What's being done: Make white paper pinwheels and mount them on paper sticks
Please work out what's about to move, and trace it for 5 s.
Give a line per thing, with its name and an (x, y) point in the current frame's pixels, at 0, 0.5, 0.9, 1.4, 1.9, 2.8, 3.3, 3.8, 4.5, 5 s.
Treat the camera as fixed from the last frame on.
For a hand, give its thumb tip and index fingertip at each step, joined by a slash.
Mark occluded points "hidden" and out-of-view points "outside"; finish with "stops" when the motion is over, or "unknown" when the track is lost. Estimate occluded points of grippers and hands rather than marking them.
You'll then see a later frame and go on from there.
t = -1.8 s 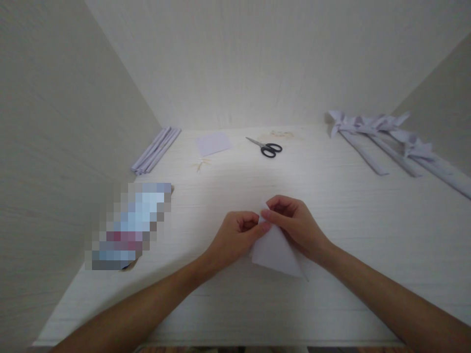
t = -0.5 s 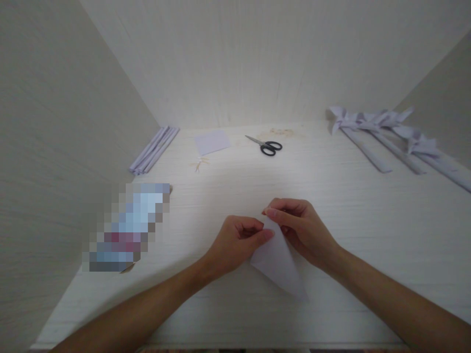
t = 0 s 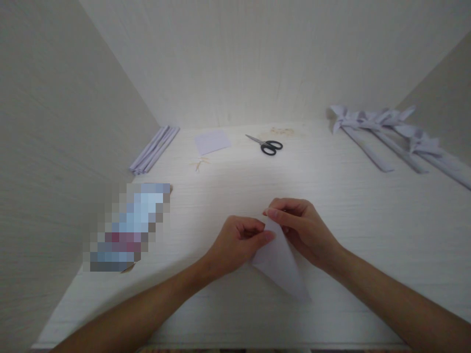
white paper square: (279, 261) (278, 257) (279, 261) (278, 267) (252, 238) (275, 201) (287, 214) (293, 219) stops
left hand: (276, 235)/(274, 243) (274, 232)/(267, 244) (267, 221)/(269, 219) (262, 210)/(266, 231) (241, 195)/(248, 203) (243, 196)/(247, 202) (262, 229)/(264, 231) (264, 232)/(263, 237) stops
right hand: (267, 213)/(272, 220) (268, 211)/(270, 216) (266, 213)/(268, 220) (259, 219)/(258, 224) (256, 234)/(255, 230) (287, 188)/(288, 184) (290, 192)/(286, 184) (305, 186)/(297, 180) (299, 182)/(298, 179) (300, 181)/(300, 180)

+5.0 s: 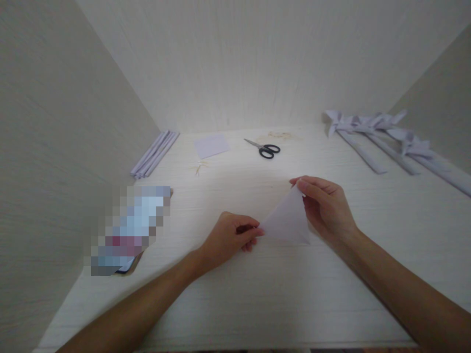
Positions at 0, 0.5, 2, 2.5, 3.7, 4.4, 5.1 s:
white paper square: (288, 221) (288, 221) (288, 217) (286, 211) (286, 216) (282, 206) (265, 224)
left hand: (263, 232)/(263, 237) (264, 232)/(263, 238) (261, 229)/(260, 238) (257, 218)/(255, 226) (260, 223)/(249, 232) (256, 216)/(244, 226) (236, 213)/(228, 222)
right hand: (297, 183)/(296, 183) (297, 183)/(297, 183) (297, 184)/(295, 186) (304, 180)/(300, 186) (298, 178)/(302, 186) (293, 169)/(297, 176) (287, 206)/(286, 213)

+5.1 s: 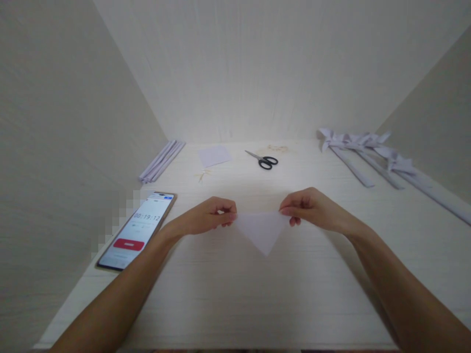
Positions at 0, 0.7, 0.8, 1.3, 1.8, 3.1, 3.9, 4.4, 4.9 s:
white paper square: (263, 227) (263, 237) (262, 238) (260, 241) (260, 240) (260, 237) (256, 231) (246, 220) (255, 215)
left hand: (237, 217)/(229, 225) (268, 216)/(248, 226) (269, 217)/(247, 227) (268, 227)/(242, 231) (267, 223)/(242, 230) (264, 223)/(246, 226) (256, 218)/(254, 227) (238, 208)/(234, 216) (246, 207)/(242, 216)
right hand: (283, 212)/(282, 218) (278, 218)/(282, 225) (278, 218)/(282, 224) (278, 221)/(282, 228) (279, 221)/(284, 227) (278, 218)/(284, 225) (261, 219)/(260, 226) (289, 199)/(294, 210) (279, 193)/(282, 205)

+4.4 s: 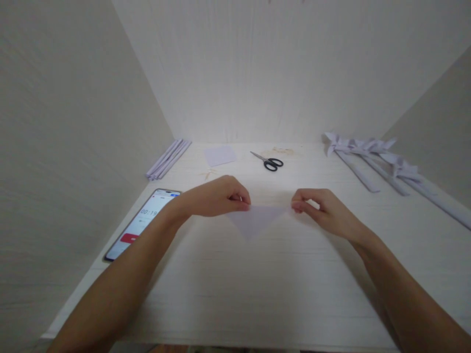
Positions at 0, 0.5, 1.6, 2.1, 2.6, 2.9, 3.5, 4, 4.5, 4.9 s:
white paper square: (253, 220) (262, 216) (272, 210) (261, 227) (235, 206) (256, 226) (260, 173) (244, 184) (247, 184) (249, 170)
black-handled scissors: (268, 162) (268, 162) (268, 162) (268, 162) (268, 162) (268, 162) (268, 162) (264, 162) (270, 160) (299, 180)
left hand: (246, 207)/(241, 216) (253, 207)/(249, 216) (258, 195)/(258, 198) (261, 213)/(262, 219) (234, 196)/(231, 201) (248, 210)/(248, 216) (252, 173)/(264, 177) (245, 184)/(250, 185) (253, 189)/(255, 189) (254, 180)/(255, 180)
right hand: (296, 201)/(300, 212) (287, 195)/(289, 206) (295, 188)/(299, 201) (269, 217)/(266, 222) (289, 199)/(286, 199) (272, 223)/(275, 233) (269, 183)/(269, 195) (272, 162)/(274, 164) (274, 163)/(276, 168) (298, 184)/(293, 193)

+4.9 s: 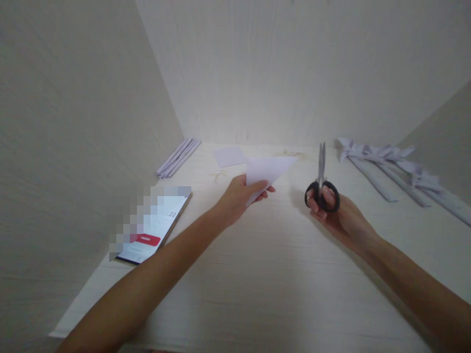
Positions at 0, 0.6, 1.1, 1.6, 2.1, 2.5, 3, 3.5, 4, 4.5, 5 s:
white paper square: (265, 172) (277, 166) (278, 170) (278, 171) (278, 171) (279, 172) (278, 171) (277, 171) (277, 170) (277, 170) (270, 170)
black-handled scissors: (322, 184) (309, 232) (309, 234) (309, 234) (309, 234) (308, 234) (309, 234) (307, 232) (306, 232) (307, 231) (314, 225)
left hand: (271, 182)/(270, 183) (280, 182)/(283, 181) (281, 187)/(284, 188) (281, 188)/(284, 188) (280, 189)/(284, 188) (281, 188)/(284, 188) (282, 187)/(285, 186) (281, 186)/(283, 186) (281, 187)/(283, 187) (283, 186)/(284, 185) (280, 182)/(279, 182)
right hand: (318, 189)/(310, 198) (299, 244)/(306, 252) (298, 247)/(310, 255) (297, 246)/(311, 255) (297, 245)/(313, 257) (296, 246)/(313, 257) (297, 245)/(310, 257) (296, 242)/(311, 255) (294, 242)/(310, 255) (294, 242)/(311, 255) (304, 232)/(312, 250)

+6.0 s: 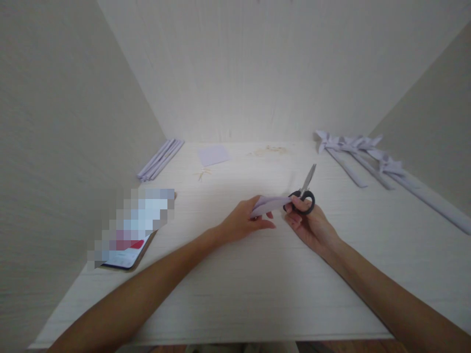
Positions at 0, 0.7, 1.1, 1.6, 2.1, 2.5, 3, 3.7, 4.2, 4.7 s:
white paper square: (269, 204) (263, 209) (264, 209) (260, 215) (258, 214) (258, 205) (260, 200) (272, 182) (270, 184) (249, 167)
black-handled scissors: (302, 193) (303, 195) (301, 196) (301, 198) (297, 202) (297, 200) (298, 200) (315, 196) (303, 199) (297, 195)
left hand: (276, 223)/(272, 215) (247, 183)/(258, 199) (258, 196)/(259, 198) (260, 217)/(262, 203) (252, 217)/(258, 197) (248, 191)/(246, 184) (245, 179)/(248, 175) (270, 196)/(273, 193) (271, 200)/(270, 197) (256, 179)/(255, 181)
right hand: (291, 198)/(295, 204) (285, 213)/(289, 200) (283, 213)/(287, 202) (283, 211)/(287, 205) (280, 222)/(288, 216) (280, 218)/(288, 213) (279, 217)/(288, 213) (286, 204)/(296, 204) (278, 210)/(286, 210) (276, 208)/(283, 206)

